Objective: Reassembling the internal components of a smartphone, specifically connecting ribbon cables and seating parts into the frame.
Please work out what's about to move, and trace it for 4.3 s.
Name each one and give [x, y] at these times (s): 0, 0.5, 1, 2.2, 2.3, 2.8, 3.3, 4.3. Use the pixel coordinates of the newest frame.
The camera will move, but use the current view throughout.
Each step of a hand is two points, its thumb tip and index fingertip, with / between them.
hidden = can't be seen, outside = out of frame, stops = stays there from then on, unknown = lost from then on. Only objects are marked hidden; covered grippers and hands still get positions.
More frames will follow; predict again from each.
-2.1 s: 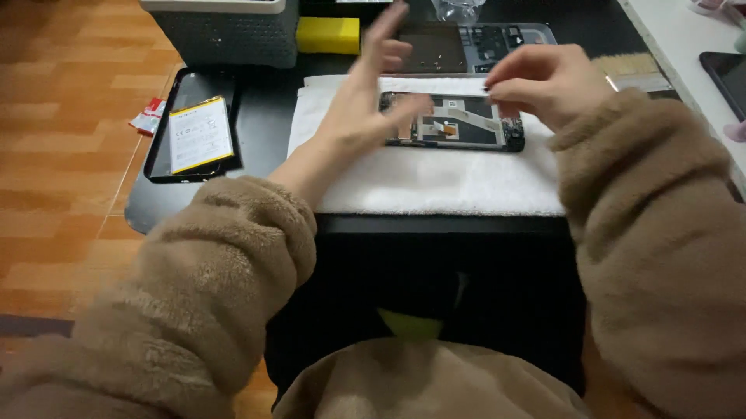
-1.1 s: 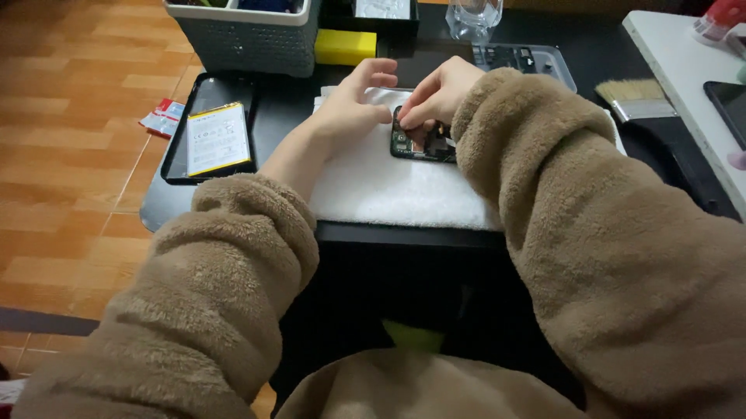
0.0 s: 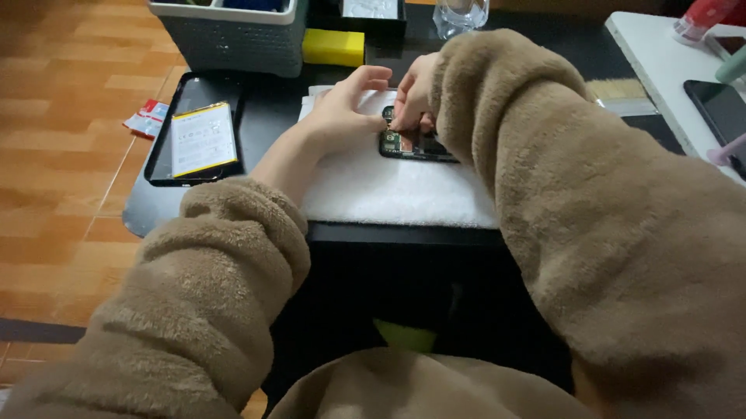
left hand: [379, 123]/[389, 77] [383, 118]/[397, 84] [382, 121]/[395, 91] [427, 172]/[420, 94] [427, 163]/[415, 98] [420, 156]/[406, 86] [386, 82]/[390, 77] [394, 78]/[401, 70]
right hand: [397, 128]/[400, 125] [406, 135]/[409, 132] [400, 129]/[405, 126] [540, 93]/[543, 93] [541, 93]/[546, 91] [534, 76]/[531, 70] [531, 83]/[532, 73] [530, 115]/[524, 110]

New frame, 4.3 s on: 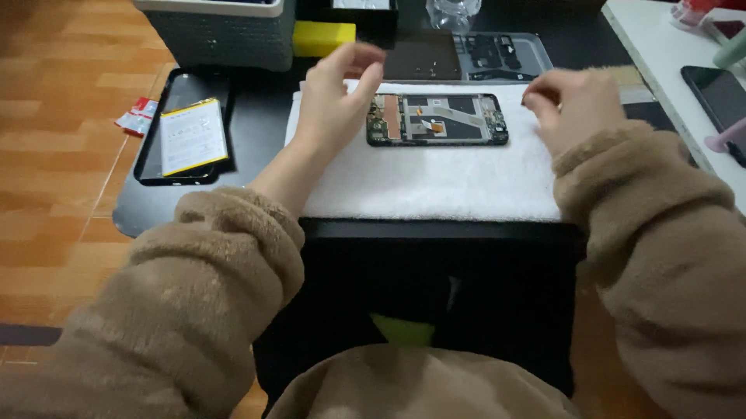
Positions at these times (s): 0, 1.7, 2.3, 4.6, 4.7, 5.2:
small camera module: [525, 101] [500, 140] [505, 140] hidden [407, 62] [369, 103]
left hand: [385, 68]/[392, 60] [503, 148]/[510, 132] [504, 146]/[514, 148] [452, 96]/[443, 77] [420, 72]/[412, 59] [382, 111]/[376, 101]
right hand: [525, 103]/[519, 98] [695, 129]/[720, 93] [512, 136]/[515, 127] unknown

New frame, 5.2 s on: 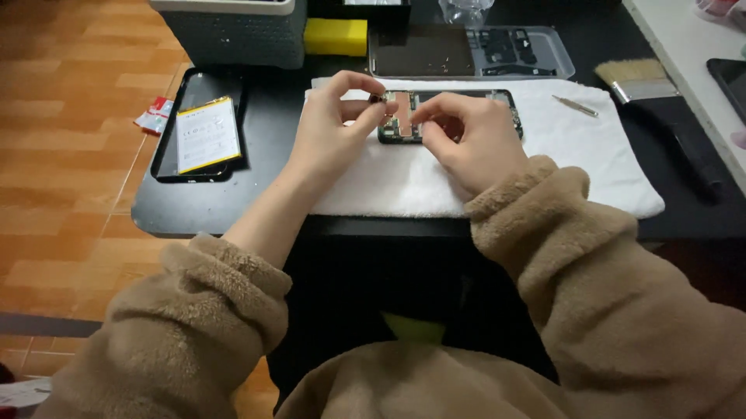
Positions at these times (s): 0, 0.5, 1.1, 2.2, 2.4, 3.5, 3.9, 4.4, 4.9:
small camera module: [377, 99] [390, 123] [371, 136] [394, 124] [394, 129] [393, 134] [404, 127] [410, 120] [401, 125]
left hand: [389, 107]/[384, 97] [390, 121]/[393, 110] [371, 147]/[372, 129] [389, 134]/[386, 100] [387, 132]/[388, 104] [391, 141]/[395, 110] [404, 130]/[394, 108] [396, 130]/[409, 119] [394, 125]/[395, 105]
right hand: [427, 125]/[408, 130] [409, 122]/[402, 114] [417, 125]/[404, 123] [403, 134]/[394, 122] [401, 138]/[394, 132] [399, 149]/[384, 125] [400, 143]/[393, 128] [395, 136]/[405, 137] [410, 127]/[401, 118]

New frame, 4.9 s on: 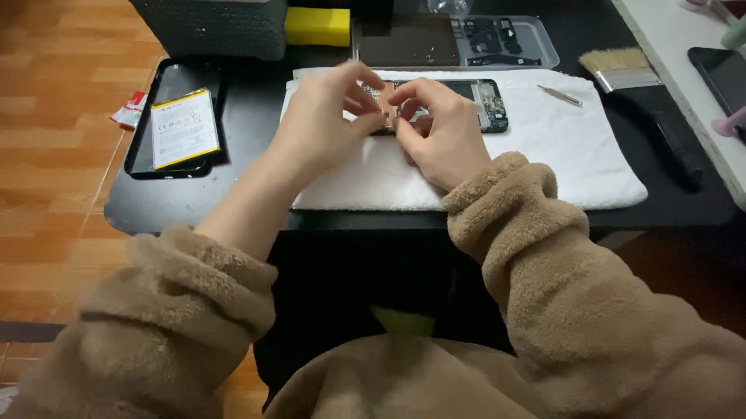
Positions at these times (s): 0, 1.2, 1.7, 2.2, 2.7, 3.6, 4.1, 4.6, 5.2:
left hand: [381, 116]/[381, 95] [360, 119]/[368, 90] [358, 116]/[371, 87] [363, 117]/[371, 74] stops
right hand: [397, 118]/[387, 109] [400, 128]/[382, 127] [399, 130]/[382, 126] [397, 131]/[382, 125] [399, 130]/[382, 125] [391, 131]/[383, 123] [394, 136]/[388, 136] [394, 141]/[387, 139] [391, 143]/[391, 138]

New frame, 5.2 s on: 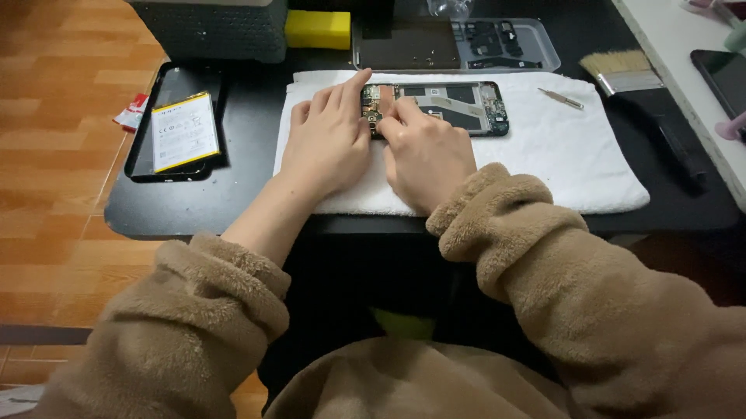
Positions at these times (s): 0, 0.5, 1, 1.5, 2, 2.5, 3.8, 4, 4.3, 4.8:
left hand: [359, 121]/[370, 75] [360, 120]/[367, 66] [360, 120]/[367, 66] [360, 119]/[366, 65] [361, 120]/[366, 66] [361, 117]/[366, 67] [387, 120]/[398, 104] [380, 122]/[401, 101] [363, 127]/[394, 104] [364, 124]/[388, 91]
right hand: [391, 144]/[391, 139] [389, 143]/[390, 138] [389, 143]/[392, 139] [390, 141]/[385, 131] [392, 140]/[390, 137] [394, 141]/[385, 131] [444, 111]/[428, 106] [437, 112]/[418, 103] [421, 118]/[401, 110] [407, 130]/[402, 129]

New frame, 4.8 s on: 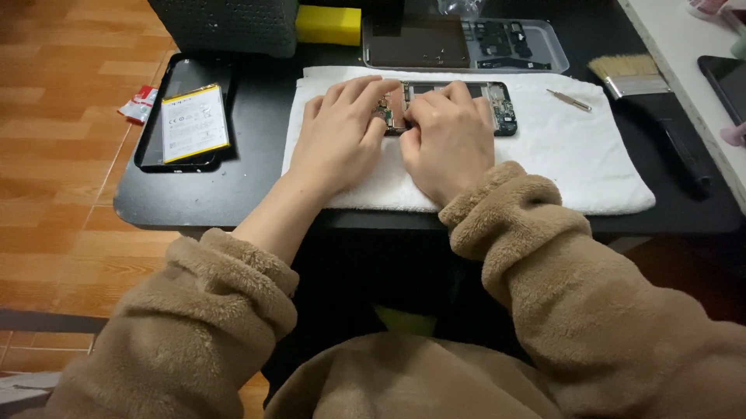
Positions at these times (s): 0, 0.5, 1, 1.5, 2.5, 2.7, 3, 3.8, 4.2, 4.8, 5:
left hand: [373, 121]/[397, 89] [382, 115]/[398, 98] [387, 117]/[396, 96] [387, 128]/[403, 120] [395, 134]/[401, 129] [401, 136]/[399, 129] [404, 135]/[400, 130] [405, 131]/[411, 120] [407, 128]/[409, 118] [403, 129]/[414, 122] [405, 130]/[416, 122]
right hand: [415, 128]/[409, 128] [408, 125]/[402, 124] [415, 130]/[406, 126] [417, 130]/[409, 127] [432, 113]/[419, 126] [440, 109]/[426, 121] stops

